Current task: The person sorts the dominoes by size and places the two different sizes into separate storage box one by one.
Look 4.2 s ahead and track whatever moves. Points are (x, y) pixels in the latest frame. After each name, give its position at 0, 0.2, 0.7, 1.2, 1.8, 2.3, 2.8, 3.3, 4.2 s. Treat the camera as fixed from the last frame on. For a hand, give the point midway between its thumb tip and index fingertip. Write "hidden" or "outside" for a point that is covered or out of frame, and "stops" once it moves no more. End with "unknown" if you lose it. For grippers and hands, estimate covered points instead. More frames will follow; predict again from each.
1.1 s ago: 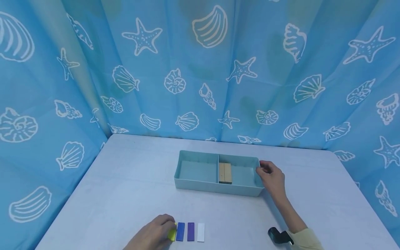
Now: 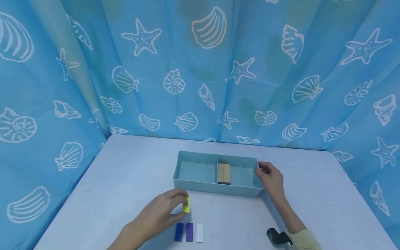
yellow domino: (186, 205) (193, 192) (205, 168) (211, 175) stops
left hand: (191, 208) (197, 195) (209, 169) (215, 173) (217, 175) (217, 175) (217, 174) (215, 170) (192, 220)

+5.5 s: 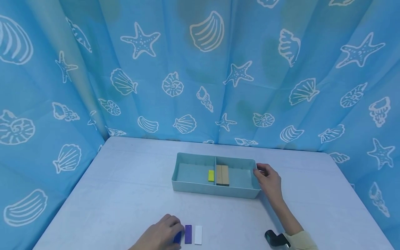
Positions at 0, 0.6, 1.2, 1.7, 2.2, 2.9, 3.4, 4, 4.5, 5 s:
blue domino: (178, 237) (178, 237) (178, 222) (193, 188) (205, 171) (205, 175) stops
left hand: (188, 235) (185, 237) (185, 223) (199, 190) (211, 173) (211, 175) (211, 176) (212, 176) (211, 175) (208, 173)

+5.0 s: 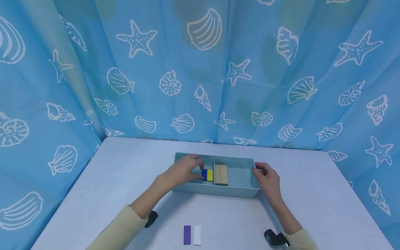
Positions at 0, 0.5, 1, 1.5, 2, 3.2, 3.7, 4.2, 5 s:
purple domino: (187, 235) (187, 235) (187, 235) (188, 239) (187, 239) (203, 182) (206, 173) (207, 175) (211, 177)
left hand: (206, 172) (198, 197) (198, 234) (196, 240) (194, 238) (208, 183) (212, 173) (213, 175) (215, 175)

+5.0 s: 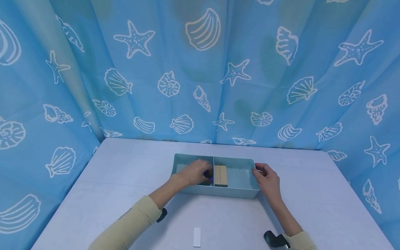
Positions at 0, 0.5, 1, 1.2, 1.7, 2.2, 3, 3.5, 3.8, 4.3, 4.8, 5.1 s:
left hand: (214, 176) (215, 176) (215, 176) (216, 176) (215, 173) (214, 196) (204, 233) (202, 239) (202, 239) (201, 239) (201, 239) (201, 233)

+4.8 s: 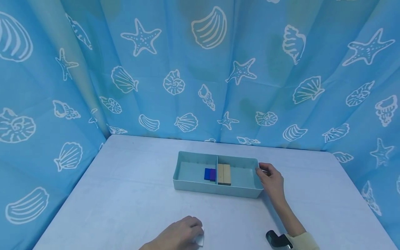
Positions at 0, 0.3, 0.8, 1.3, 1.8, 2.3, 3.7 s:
white domino: (200, 239) (201, 235) (200, 209) (201, 183) (204, 168) (205, 172) (207, 174)
left hand: (204, 237) (204, 231) (203, 210) (205, 185) (207, 169) (209, 171) (212, 173)

